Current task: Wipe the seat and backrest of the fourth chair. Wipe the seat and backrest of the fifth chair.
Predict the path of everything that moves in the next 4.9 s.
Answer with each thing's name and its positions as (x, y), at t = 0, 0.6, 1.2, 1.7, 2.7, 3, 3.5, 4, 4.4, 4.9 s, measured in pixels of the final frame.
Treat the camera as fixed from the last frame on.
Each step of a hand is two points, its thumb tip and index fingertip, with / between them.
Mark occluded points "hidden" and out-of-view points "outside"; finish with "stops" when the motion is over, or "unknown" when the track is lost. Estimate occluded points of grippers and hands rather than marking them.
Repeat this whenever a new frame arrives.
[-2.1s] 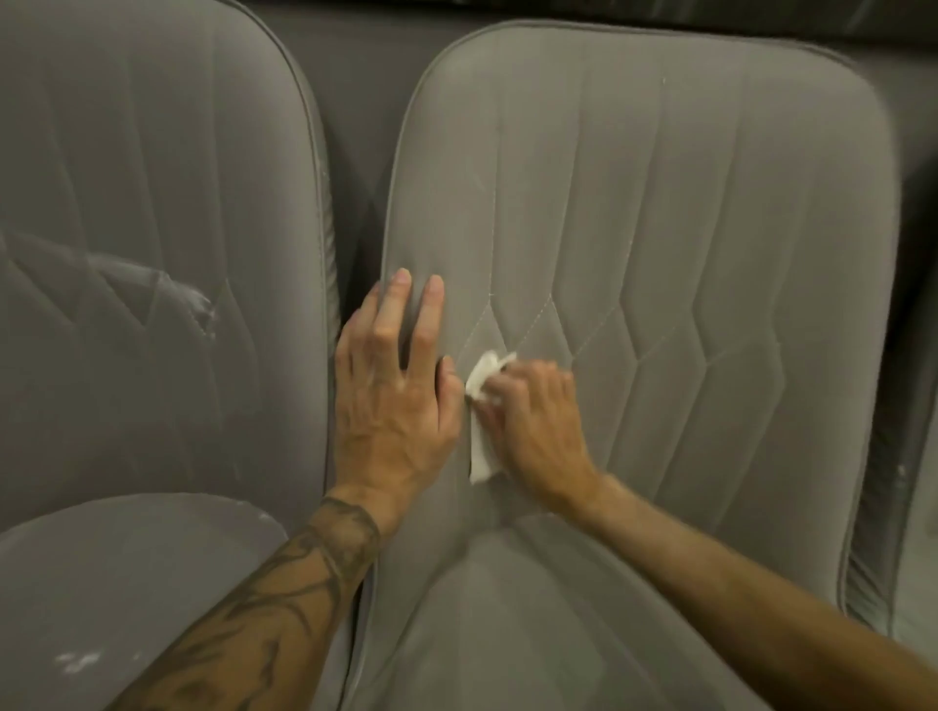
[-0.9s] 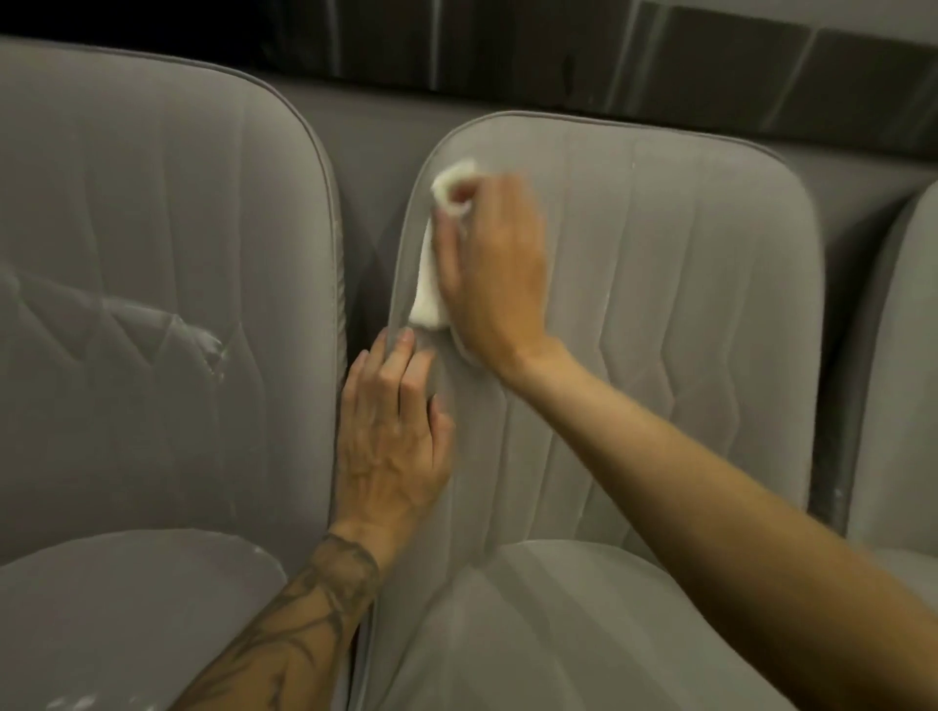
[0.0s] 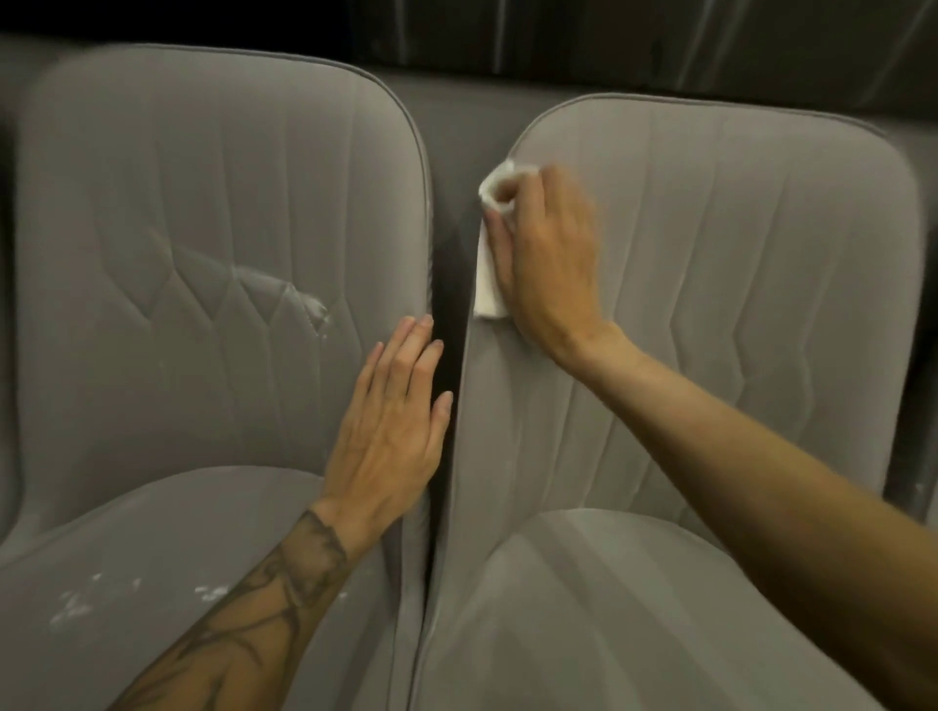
white wiping cloth: (492, 232) (479, 575) (529, 604) (661, 602) (504, 574) (439, 681) (307, 614) (321, 587) (320, 545) (289, 508)
left hand: (437, 390)/(433, 338) (405, 564)/(413, 525) (426, 673)/(422, 600) (418, 680)/(410, 640) (407, 670)/(420, 624) (385, 637)/(417, 584) (188, 614)/(227, 569) (11, 570)/(63, 546) (29, 561)/(74, 539) (3, 573)/(53, 540)
right hand: (494, 210)/(509, 205) (479, 572)/(487, 566) (545, 573)/(547, 565) (682, 601)/(667, 612) (524, 544)/(527, 546) (457, 626)/(461, 629) (318, 590)/(344, 579) (325, 578)/(363, 563) (335, 537)/(355, 523) (294, 504)/(319, 489)

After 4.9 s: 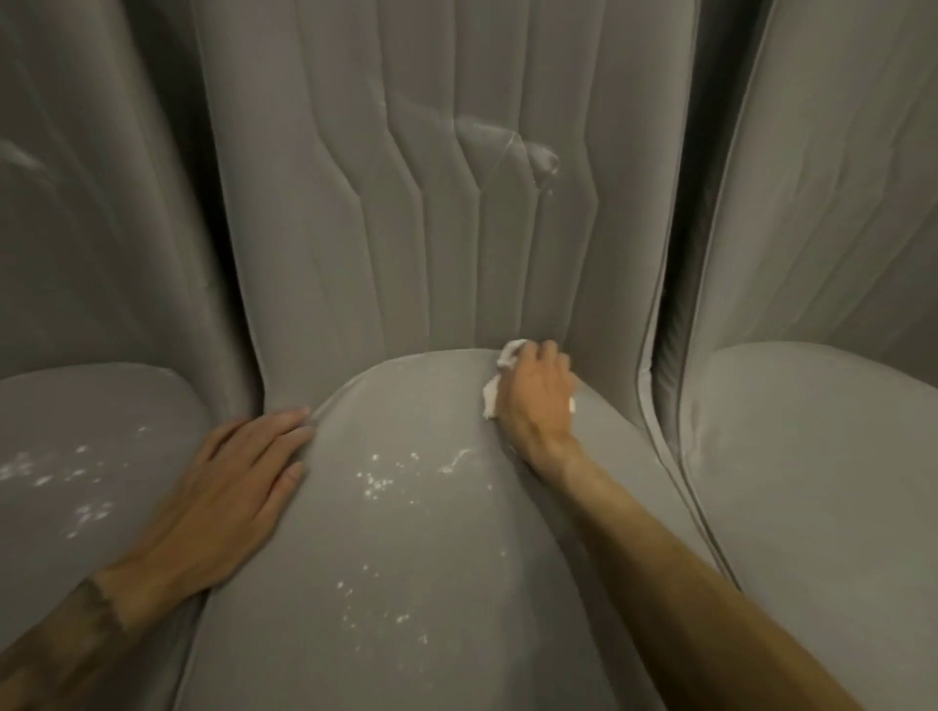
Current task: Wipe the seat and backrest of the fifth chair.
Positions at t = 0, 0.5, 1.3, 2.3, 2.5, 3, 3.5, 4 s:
white wiping cloth: (500, 380) (487, 384) (526, 417) (503, 384) (462, 402) (418, 414) (401, 430) (372, 448)
right hand: (508, 375)/(522, 359) (495, 382)/(506, 370) (534, 407)/(547, 403) (514, 371)/(527, 367) (470, 389)/(478, 382) (428, 407)/(436, 397) (412, 425)/(421, 419) (377, 433)/(390, 422)

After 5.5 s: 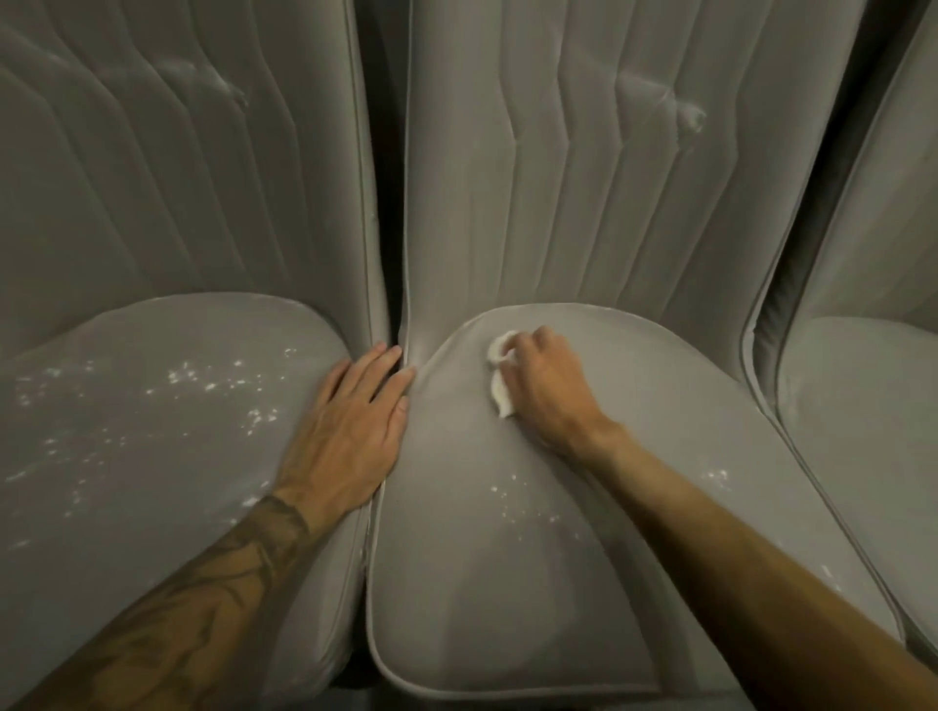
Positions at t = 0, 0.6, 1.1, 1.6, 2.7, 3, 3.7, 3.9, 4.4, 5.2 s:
white wiping cloth: (501, 371) (442, 408) (403, 453) (424, 478) (568, 411) (596, 423) (604, 429) (670, 441) (741, 421) (653, 459)
left hand: (399, 399)/(405, 368) (389, 400)/(405, 368) (387, 423)/(391, 381) (383, 425)/(389, 386) stops
right hand: (506, 362)/(511, 352) (449, 392)/(454, 378) (405, 447)/(411, 428) (434, 462)/(438, 444) (580, 395)/(595, 388) (596, 412)/(612, 409) (611, 422)/(614, 419) (672, 430)/(681, 426) (760, 408)/(769, 407) (657, 444)/(665, 436)

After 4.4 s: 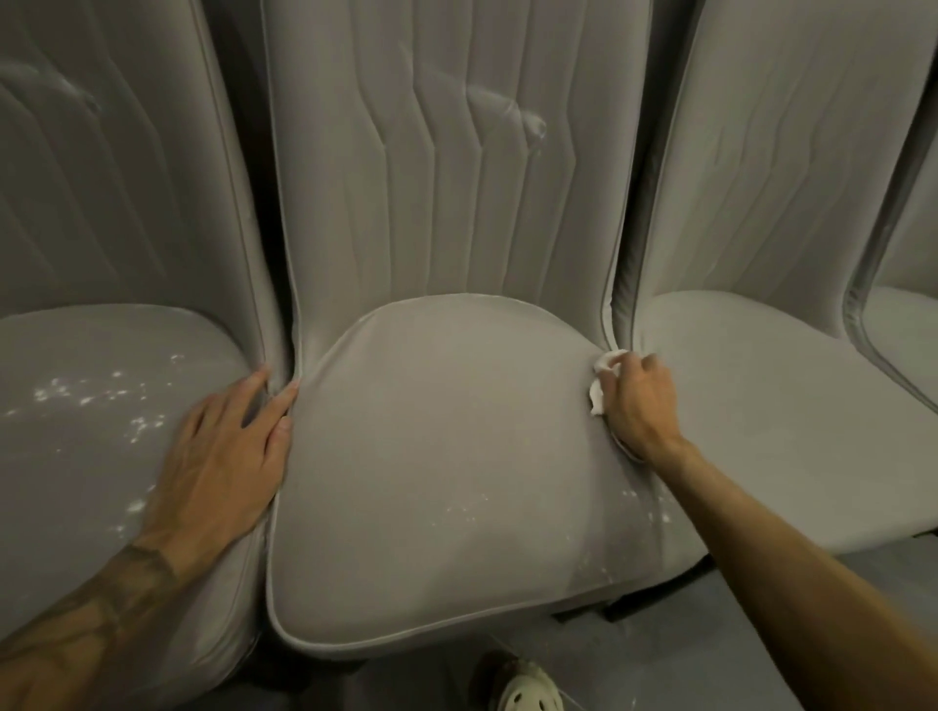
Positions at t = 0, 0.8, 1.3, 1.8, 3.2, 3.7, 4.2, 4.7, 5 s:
white wiping cloth: (602, 383) (528, 421) (490, 431) (379, 438) (373, 486) (427, 472) (485, 456) (531, 443) (538, 448)
left hand: (285, 421)/(286, 387) (279, 420)/(282, 386) (278, 425)/(279, 389) (279, 422)/(283, 387) (277, 429)/(282, 394) (281, 426)/(284, 390) (281, 424)/(280, 402) (284, 439)/(279, 413) (286, 440)/(280, 410)
right hand: (613, 369)/(622, 368) (529, 407)/(537, 400) (501, 423)/(509, 417) (386, 419)/(398, 408) (390, 476)/(390, 453) (435, 455)/(441, 444) (500, 439)/(505, 429) (546, 427)/(553, 416) (544, 437)/(551, 427)

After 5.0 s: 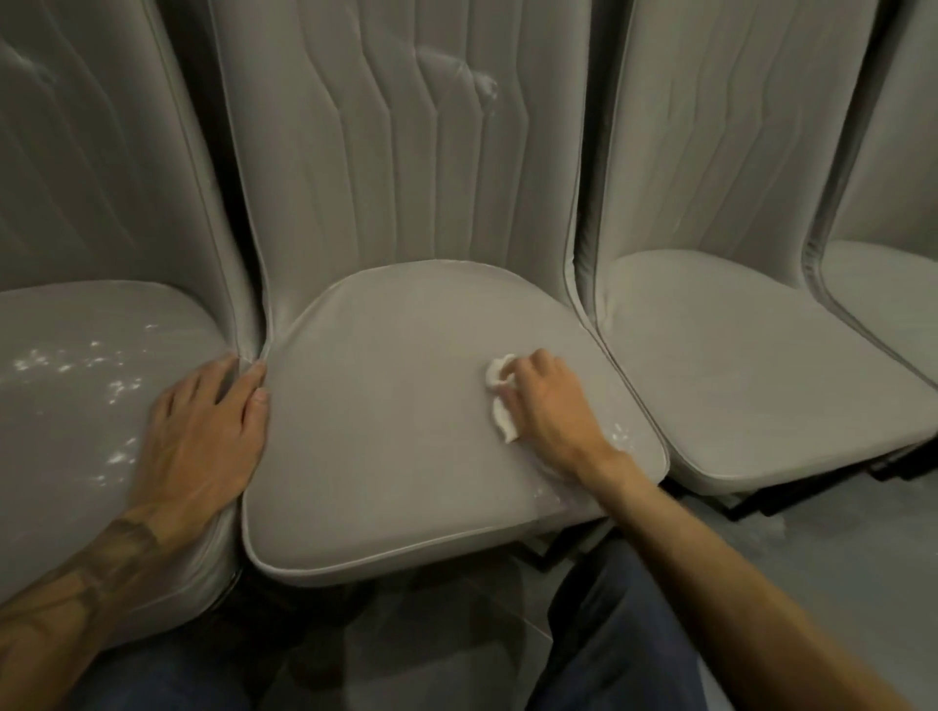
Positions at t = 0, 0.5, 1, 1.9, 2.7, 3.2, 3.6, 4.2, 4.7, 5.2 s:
white wiping cloth: (501, 396) (573, 360) (575, 375) (471, 464) (457, 476) (383, 487) (343, 509) (240, 420) (257, 470) (250, 525)
left hand: (258, 393)/(253, 369) (258, 393)/(252, 371) (260, 390)/(253, 370) (261, 391)/(252, 373) (260, 391)/(252, 370) (258, 392)/(253, 370) (247, 390)/(245, 370) (195, 420)/(205, 393) stops
right hand: (505, 384)/(513, 376) (576, 345)/(585, 340) (574, 367)/(580, 368) (472, 452)/(474, 446) (457, 474)/(456, 466) (390, 479)/(392, 459) (349, 484)/(358, 475) (256, 400)/(262, 393) (267, 473)/(268, 452) (247, 494)/(263, 485)

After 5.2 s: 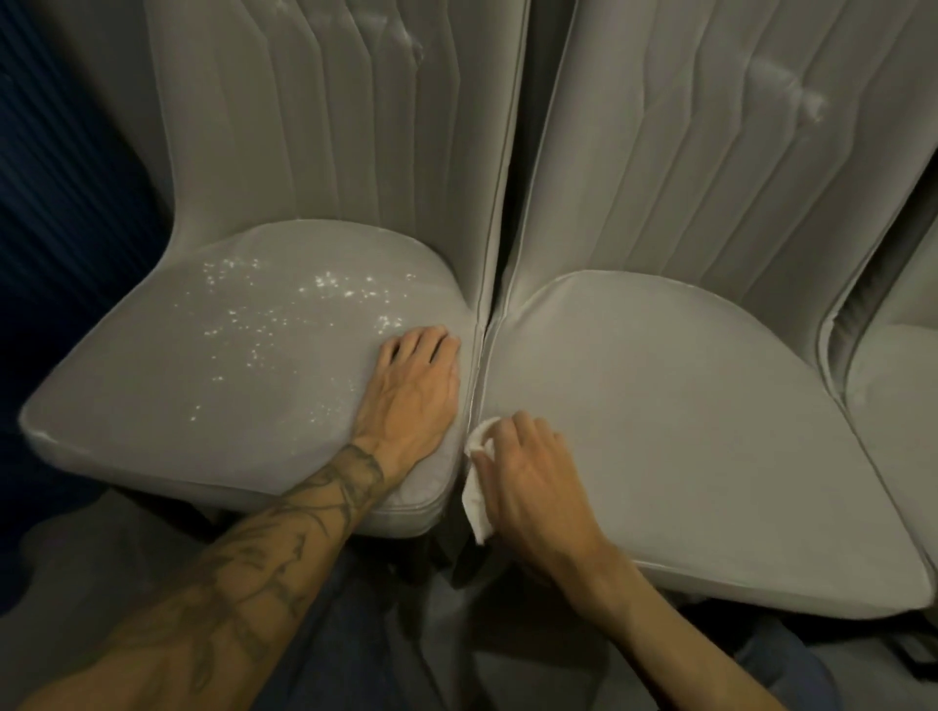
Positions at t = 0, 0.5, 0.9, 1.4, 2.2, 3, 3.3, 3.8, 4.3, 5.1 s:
white wiping cloth: (478, 476) (474, 492) (475, 507) (533, 516) (881, 563) (832, 465) (826, 452) (798, 409) (732, 326) (719, 313)
left hand: (445, 364)/(450, 345) (449, 362)/(451, 348) (450, 363)/(448, 348) (495, 356)/(487, 354) (495, 355)/(483, 347) (455, 358)/(447, 352) (466, 362)/(460, 347) (485, 361)/(465, 350) (502, 313)/(489, 320) (494, 309)/(486, 312)
right hand: (482, 448)/(494, 444) (484, 469)/(486, 457) (490, 494)/(491, 485) (548, 501)/(553, 498) (901, 549)/(914, 562) (857, 436)/(866, 443) (854, 435)/(861, 440) (831, 395)/(826, 394) (766, 312)/(760, 306) (744, 300)/(738, 301)

